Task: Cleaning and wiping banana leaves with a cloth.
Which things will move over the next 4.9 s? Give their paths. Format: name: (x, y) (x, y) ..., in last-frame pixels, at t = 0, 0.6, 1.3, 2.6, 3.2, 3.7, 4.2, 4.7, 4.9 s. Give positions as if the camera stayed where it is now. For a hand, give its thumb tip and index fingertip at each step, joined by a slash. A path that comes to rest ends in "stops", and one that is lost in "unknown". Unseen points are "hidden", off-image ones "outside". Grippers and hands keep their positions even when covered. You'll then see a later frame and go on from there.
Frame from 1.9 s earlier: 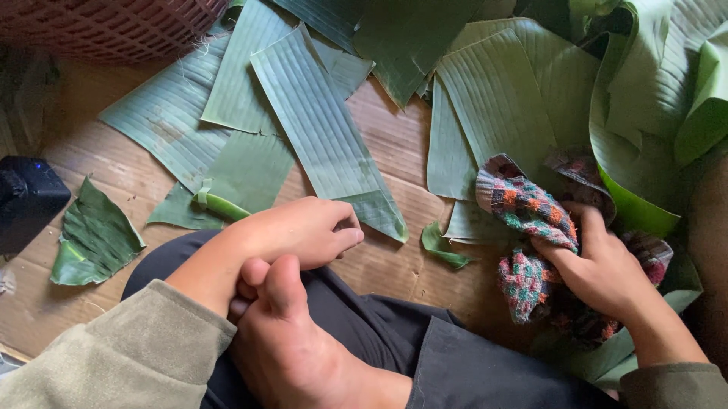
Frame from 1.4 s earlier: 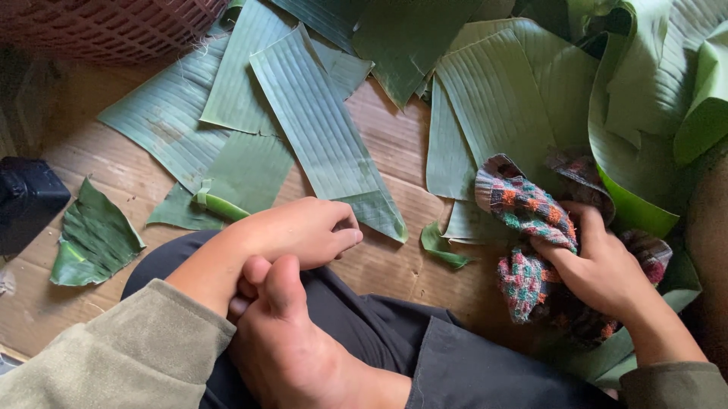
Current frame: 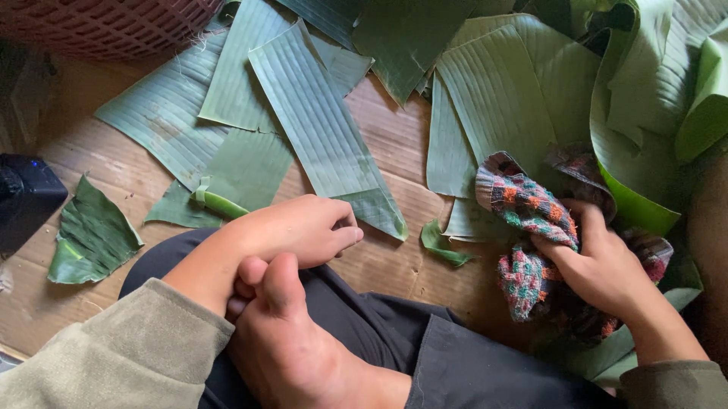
left hand: (358, 235)/(350, 235) (359, 236)/(351, 236) (331, 212)/(326, 208) (317, 250)/(291, 277) (325, 281)/(284, 291) (327, 283)/(293, 292) (331, 296)/(295, 293) (333, 301)/(305, 306) (334, 293)/(312, 298)

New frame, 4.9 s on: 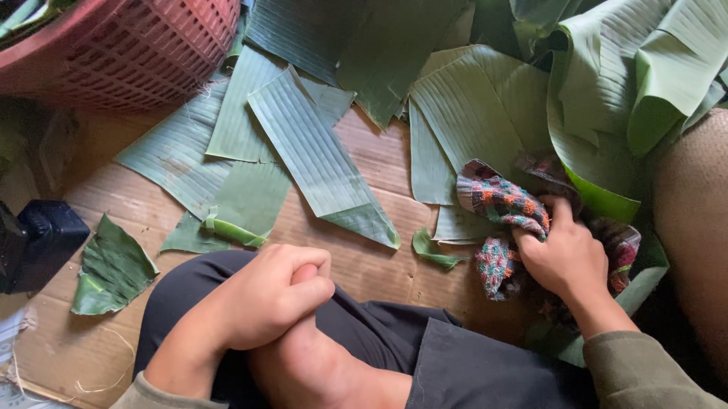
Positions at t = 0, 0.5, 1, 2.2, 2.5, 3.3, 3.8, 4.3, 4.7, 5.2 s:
left hand: (326, 289)/(308, 297) (325, 284)/(295, 288) (323, 284)/(295, 289) (324, 280)/(300, 287) (326, 279)/(303, 286) (325, 281)/(311, 289) (324, 281)/(310, 288) (328, 279)/(322, 285) (324, 279)/(301, 288) (323, 279)/(302, 288)

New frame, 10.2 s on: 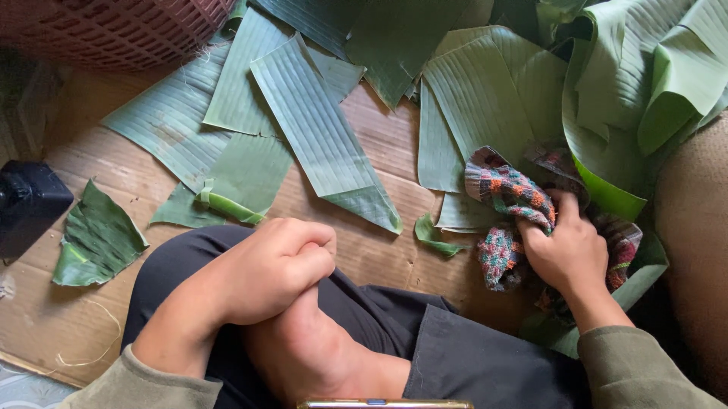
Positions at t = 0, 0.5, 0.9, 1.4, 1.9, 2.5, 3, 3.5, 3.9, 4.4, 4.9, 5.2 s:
left hand: (324, 261)/(311, 273) (325, 266)/(309, 270) (326, 265)/(309, 270) (325, 264)/(309, 272) (325, 263)/(315, 269) (328, 263)/(320, 268) (324, 264)/(297, 266) (324, 264)/(299, 270) (325, 259)/(316, 263) (324, 263)/(317, 268) (324, 261)/(298, 266) (328, 261)/(318, 266)

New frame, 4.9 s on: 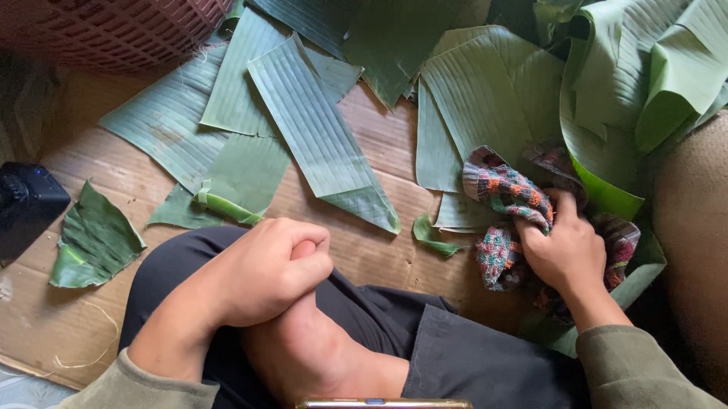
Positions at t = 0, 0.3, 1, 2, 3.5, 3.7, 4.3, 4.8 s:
left hand: (324, 262)/(297, 267) (328, 263)/(318, 268) (326, 267)/(308, 272) (326, 267)/(317, 270) (324, 266)/(304, 273) (325, 264)/(302, 269) (325, 262)/(300, 269) (318, 267)/(305, 273)

